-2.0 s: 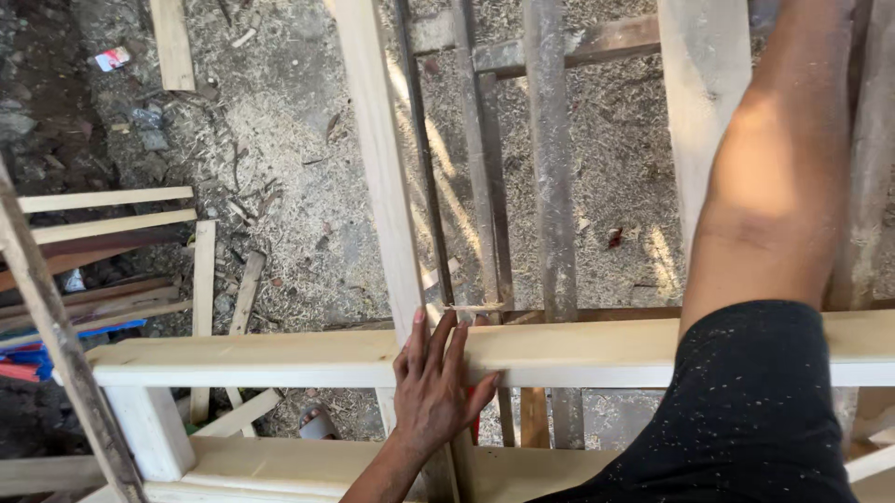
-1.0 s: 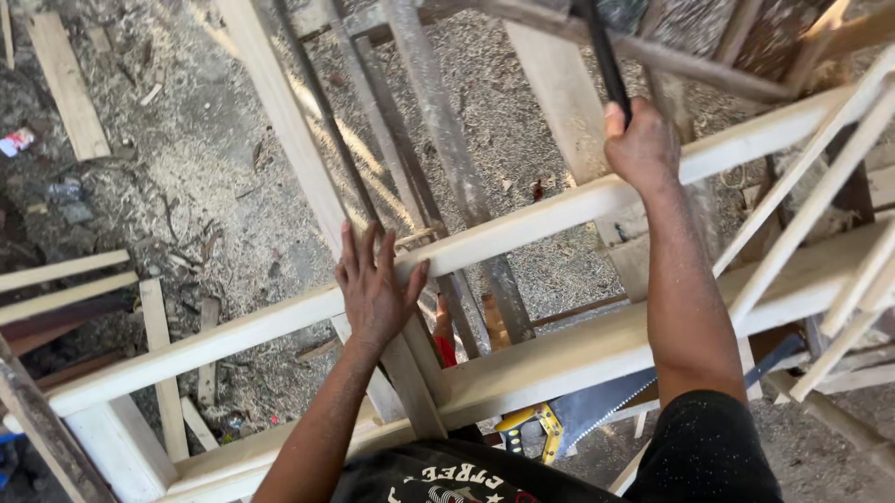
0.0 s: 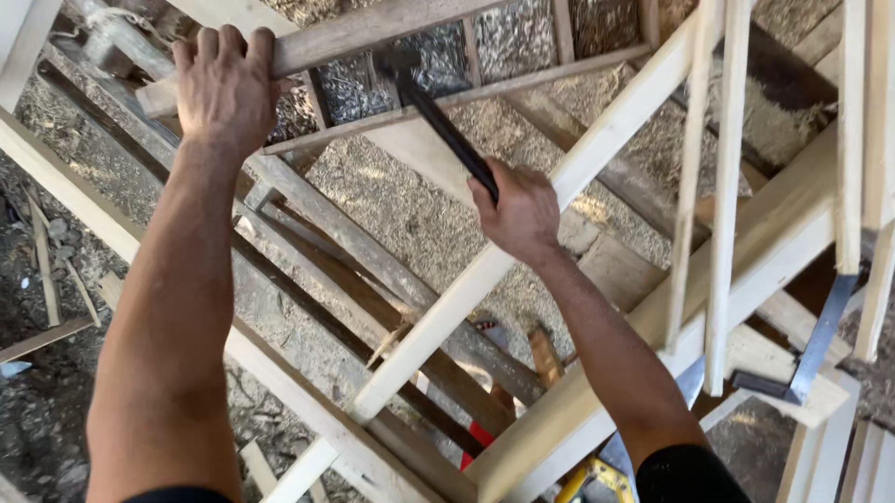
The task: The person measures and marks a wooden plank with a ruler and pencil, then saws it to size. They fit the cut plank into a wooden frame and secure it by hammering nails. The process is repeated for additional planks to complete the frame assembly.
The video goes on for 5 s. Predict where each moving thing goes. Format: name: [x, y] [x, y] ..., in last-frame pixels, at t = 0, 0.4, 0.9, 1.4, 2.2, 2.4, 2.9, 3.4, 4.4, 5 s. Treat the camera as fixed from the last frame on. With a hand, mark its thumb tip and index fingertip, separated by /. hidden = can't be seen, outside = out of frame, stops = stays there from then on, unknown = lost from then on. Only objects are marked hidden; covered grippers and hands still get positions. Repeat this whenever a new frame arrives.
claw hammer with black handle: [456, 142] [451, 143] [488, 142] [588, 122] [456, 330] [382, 424] [357, 431] [360, 422] [365, 418] [337, 413]
wooden compartment nail box with handle: [434, 59] [366, 144] [277, 173] [277, 173] hidden hidden hidden hidden hidden hidden
left hand: [282, 77]/[262, 44] [313, 185]/[293, 161] [392, 245]/[387, 236] [398, 172]/[393, 162] [360, 390]/[363, 386] [374, 403]/[378, 396] [394, 389]/[399, 382] [400, 383]/[405, 376] [404, 384]/[410, 378] [408, 383]/[411, 376]
right hand: [477, 184]/[487, 171] [474, 177]/[480, 171] [502, 180]/[509, 164] [619, 210]/[627, 185] [434, 331]/[451, 311] [377, 434]/[383, 411] [363, 453]/[343, 400] [358, 434]/[341, 392] [364, 428]/[344, 391] [341, 430]/[321, 393]

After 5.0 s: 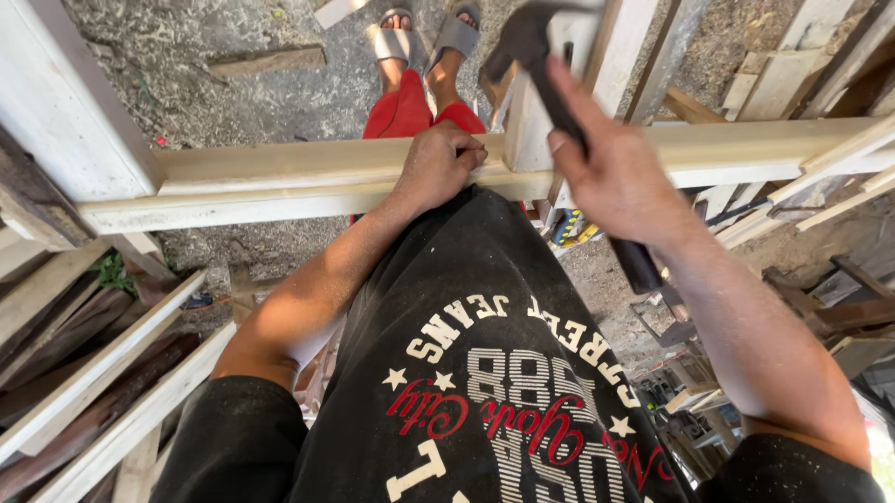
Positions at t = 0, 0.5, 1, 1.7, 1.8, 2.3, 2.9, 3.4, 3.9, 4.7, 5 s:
claw hammer with black handle: [571, 129] [595, 212] [580, 213] [581, 204] [584, 195] [635, 158] [527, 168] [266, 190] [276, 175] [650, 184] [626, 195]
left hand: [480, 157]/[479, 151] [483, 168]/[475, 158] [485, 166]/[477, 158] [484, 163]/[475, 153] [484, 162]/[475, 153] [481, 166]/[474, 158] [391, 189]/[359, 178] [381, 195]/[355, 164] [368, 200]/[340, 160] [446, 200]/[436, 192] [501, 201]/[497, 192]
right hand: [547, 150]/[544, 71] [577, 232]/[589, 222] [565, 220]/[579, 215] [571, 213]/[581, 209] [571, 212]/[580, 208] [627, 181]/[630, 152] [523, 190]/[524, 133] [268, 208]/[218, 163] [272, 197]/[229, 145] [630, 200]/[635, 119] [607, 213]/[615, 138]

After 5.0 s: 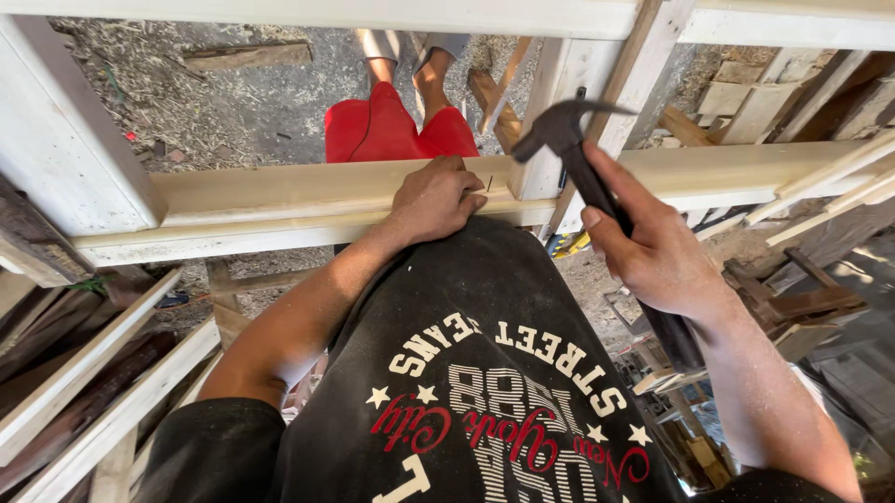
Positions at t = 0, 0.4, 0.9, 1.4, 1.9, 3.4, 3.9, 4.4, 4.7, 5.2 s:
claw hammer with black handle: [604, 203] [564, 211] [581, 198] [580, 210] [592, 151] [627, 196] [624, 190] [629, 186] [713, 199] [530, 181]
left hand: [481, 202]/[476, 191] [476, 205]/[471, 194] [463, 215]/[454, 190] [458, 214]/[451, 188] [450, 215]/[443, 191] outside unknown
right hand: [587, 220]/[593, 147] [546, 214]/[536, 154] [553, 211]/[544, 149] [557, 209]/[549, 140] [566, 177]/[575, 97] [622, 189]/[627, 201] [614, 185]/[621, 199] [613, 179]/[621, 185] [692, 191]/[695, 194] [512, 198]/[520, 182]

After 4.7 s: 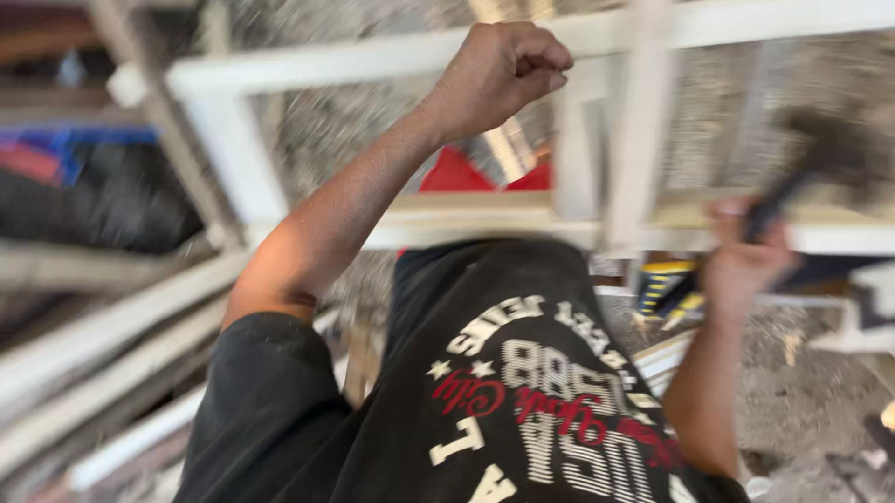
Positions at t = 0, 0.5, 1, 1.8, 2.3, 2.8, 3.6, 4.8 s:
claw hammer with black handle: [762, 210] [489, 204] [391, 217] [362, 198] [356, 159] [412, 161] [385, 168] [367, 185]
left hand: [551, 77]/[554, 66] [291, 204]/[294, 195] [317, 209]/[325, 210] [326, 211]/[333, 213] [289, 215]/[297, 208] [316, 221]/[302, 224] [321, 222]/[302, 231] [312, 211]/[297, 220]
right hand: [730, 204]/[737, 207] [475, 219]/[487, 206] [378, 228]/[391, 207] [355, 209]/[343, 163] [349, 177]/[331, 132] [396, 168]/[391, 133] [376, 182]/[362, 143] [358, 195]/[341, 155]

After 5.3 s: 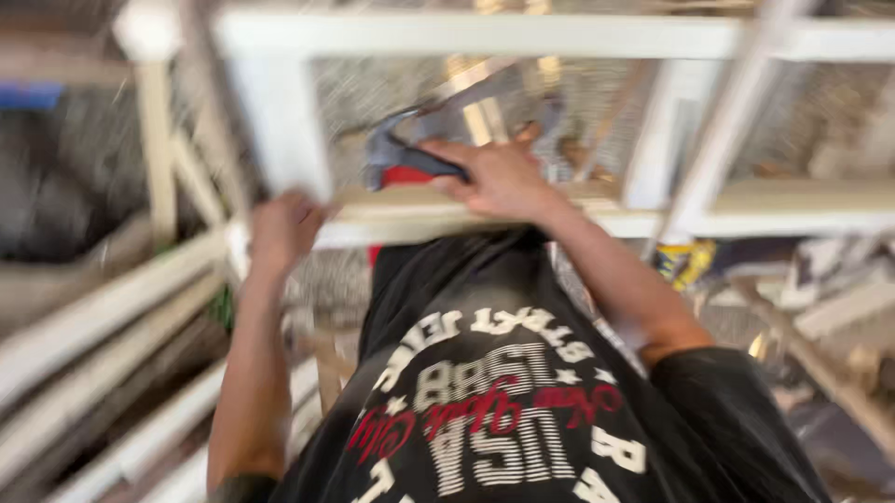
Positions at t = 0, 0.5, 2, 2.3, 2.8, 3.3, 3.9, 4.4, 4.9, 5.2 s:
claw hammer with black handle: [450, 170] [785, 190] [802, 171] [727, 179] [576, 194] [551, 173] [544, 150] [542, 167] [553, 150] [558, 167]
left hand: [335, 204]/[320, 211] [657, 47]/[643, 43] [720, 21]/[715, 15] [479, 157]/[484, 138] [460, 167]/[459, 164] [458, 168]/[456, 166] [461, 173]/[457, 172] [459, 177]/[454, 174] [458, 188]/[452, 179] [456, 187]/[449, 181]
right hand: [446, 182]/[434, 149] [763, 169]/[772, 185] [783, 164]/[783, 163] [793, 209]/[783, 216] [554, 199]/[572, 186] [531, 178]/[539, 132] [515, 158]/[516, 113] [507, 167]/[494, 125] [524, 145]/[528, 93] [523, 167]/[513, 130]

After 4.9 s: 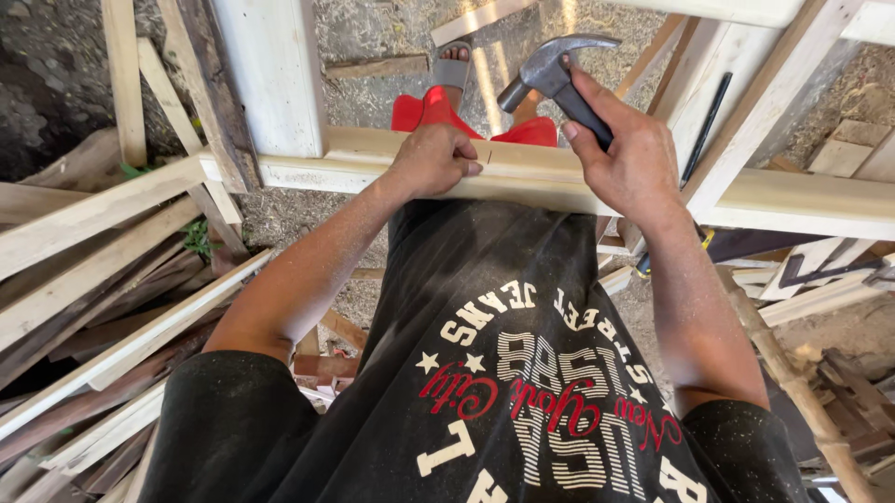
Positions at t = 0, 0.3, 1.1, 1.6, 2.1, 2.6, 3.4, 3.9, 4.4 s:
claw hammer with black handle: [598, 131] [595, 150] [590, 155] [607, 129] [581, 189] [619, 221] [864, 114] [827, 133] [797, 147]
left hand: [479, 167]/[472, 156] [476, 166]/[468, 159] [475, 165]/[465, 156] [473, 168]/[464, 160] [474, 166]/[460, 160] [494, 152]/[474, 143] [527, 129]/[499, 130] [530, 134]/[507, 139] [498, 128]/[472, 135]
right hand: [567, 124]/[579, 65] [557, 149]/[549, 106] [549, 165]/[537, 123] [558, 119]/[552, 67] [554, 182]/[569, 135] [605, 215]/[622, 200] [839, 111]/[857, 103] [815, 112]/[819, 122] [844, 214]/[826, 211]

